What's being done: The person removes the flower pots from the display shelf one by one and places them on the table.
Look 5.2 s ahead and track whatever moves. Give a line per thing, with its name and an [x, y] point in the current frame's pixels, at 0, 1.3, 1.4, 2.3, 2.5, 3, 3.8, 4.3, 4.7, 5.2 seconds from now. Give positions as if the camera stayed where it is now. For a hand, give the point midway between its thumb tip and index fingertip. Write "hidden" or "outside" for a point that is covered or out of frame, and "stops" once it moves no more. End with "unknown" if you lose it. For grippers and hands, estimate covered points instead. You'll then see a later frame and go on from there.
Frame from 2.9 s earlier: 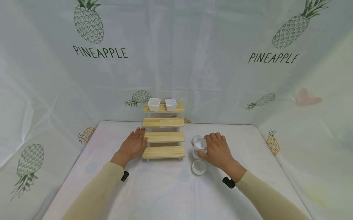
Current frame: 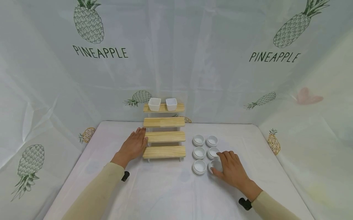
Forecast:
square white flower pot: [172, 105] [171, 105] [171, 105] [174, 111] [176, 114] [185, 125] [194, 160] [198, 180] [201, 183] [201, 183]
right hand: [217, 163] [176, 105] [175, 104] [179, 111] [181, 114] [189, 126] [197, 163] [202, 183] [205, 185] [205, 185]

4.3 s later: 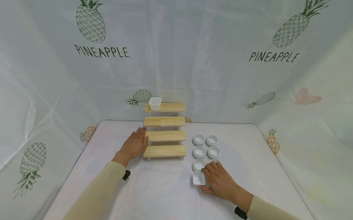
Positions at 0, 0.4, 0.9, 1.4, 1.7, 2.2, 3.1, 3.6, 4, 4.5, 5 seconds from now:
square white flower pot: [155, 103] [155, 103] [155, 103] [155, 103] [155, 103] [155, 103] [153, 105] [160, 109] [169, 116] [187, 137] [210, 163]
right hand: [203, 181] [205, 183] [205, 183] [203, 175] [196, 150] [172, 113] [159, 105] [166, 110] [174, 117] [191, 138] [214, 164]

